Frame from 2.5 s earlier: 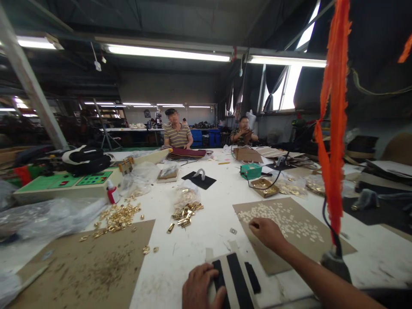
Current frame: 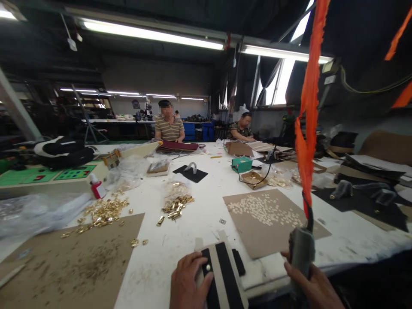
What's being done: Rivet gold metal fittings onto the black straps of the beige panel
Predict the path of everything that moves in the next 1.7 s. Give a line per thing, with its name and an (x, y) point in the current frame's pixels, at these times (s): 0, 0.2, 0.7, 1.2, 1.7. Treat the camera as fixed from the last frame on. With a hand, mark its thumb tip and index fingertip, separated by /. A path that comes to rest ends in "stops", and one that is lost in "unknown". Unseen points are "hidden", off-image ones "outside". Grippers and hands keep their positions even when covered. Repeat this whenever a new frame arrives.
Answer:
beige panel with black straps: (222, 279) (223, 301) outside outside outside
gray corded electric screwdriver: (301, 256) (270, 230) (220, 226) (216, 231) (211, 234)
right hand: (286, 261)/(284, 254) (255, 239)/(254, 225) (201, 236)/(207, 239) (198, 239)/(205, 246) (194, 248)/(201, 253)

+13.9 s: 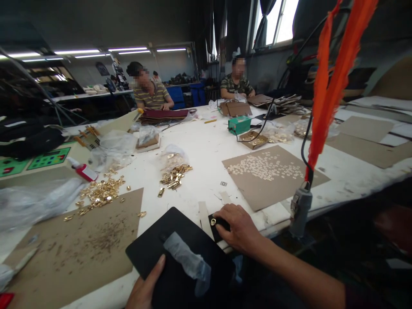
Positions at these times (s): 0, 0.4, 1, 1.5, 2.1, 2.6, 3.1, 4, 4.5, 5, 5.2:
beige panel with black straps: (180, 260) (181, 270) (180, 281) outside outside outside (229, 276) (226, 263) (228, 266) (225, 243) (225, 241)
gold oval ring fitting: (213, 221) (213, 224) (212, 227) (207, 239) (211, 235) (214, 231) hidden hidden hidden hidden hidden
left hand: (167, 256)/(167, 249) (169, 268)/(168, 259) (168, 280)/(169, 266) outside/(160, 281) outside/(209, 293) (226, 291)/(216, 259) (211, 229)/(212, 226) (210, 227)/(208, 219) (214, 229)/(213, 220) (213, 227)/(209, 219) (213, 227)/(209, 218)
right hand: (219, 225)/(215, 219) (214, 225)/(214, 226) (215, 227)/(214, 227) (207, 235)/(207, 229) outside/(213, 307) (247, 294)/(233, 282) (219, 224)/(222, 226) (220, 221)/(222, 220) (218, 221)/(221, 218) (246, 185)/(245, 179) (255, 174)/(255, 169)

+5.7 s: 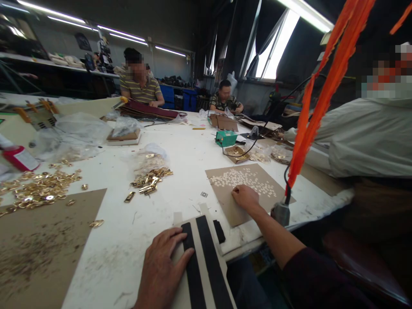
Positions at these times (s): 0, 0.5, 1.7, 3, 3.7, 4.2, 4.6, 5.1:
beige panel with black straps: (201, 266) (201, 299) outside (202, 287) (197, 308) (194, 307) (192, 303) (191, 298)
gray corded electric screwdriver: (280, 215) (280, 215) (280, 215) (285, 231) (214, 204) (202, 206) (192, 210) (192, 203)
left hand: (187, 248)/(185, 238) (188, 255)/(186, 241) (189, 259)/(185, 245) (191, 246)/(188, 235) (190, 257)/(188, 242) (190, 257)/(188, 240) (189, 254)/(187, 241) (190, 253)/(188, 239)
right hand: (235, 193)/(234, 194) (233, 198)/(235, 200) (187, 244)/(187, 247) (290, 235)/(295, 221) (188, 218)/(195, 214) (178, 220)/(186, 221) (170, 231)/(179, 232) (171, 227)/(180, 227)

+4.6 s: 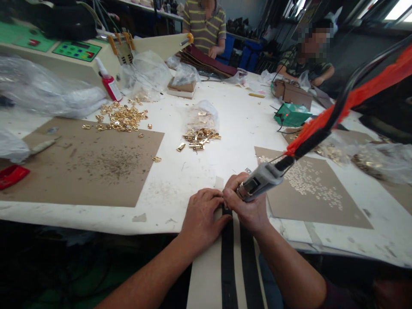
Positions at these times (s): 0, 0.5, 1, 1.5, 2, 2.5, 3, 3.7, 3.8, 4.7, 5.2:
gray corded electric screwdriver: (261, 181) (261, 173) (287, 177) (309, 226) (323, 235) (351, 252) stops
right hand: (225, 191)/(232, 195) (227, 188)/(233, 191) (250, 182)/(251, 184) (294, 223)/(293, 222) unknown

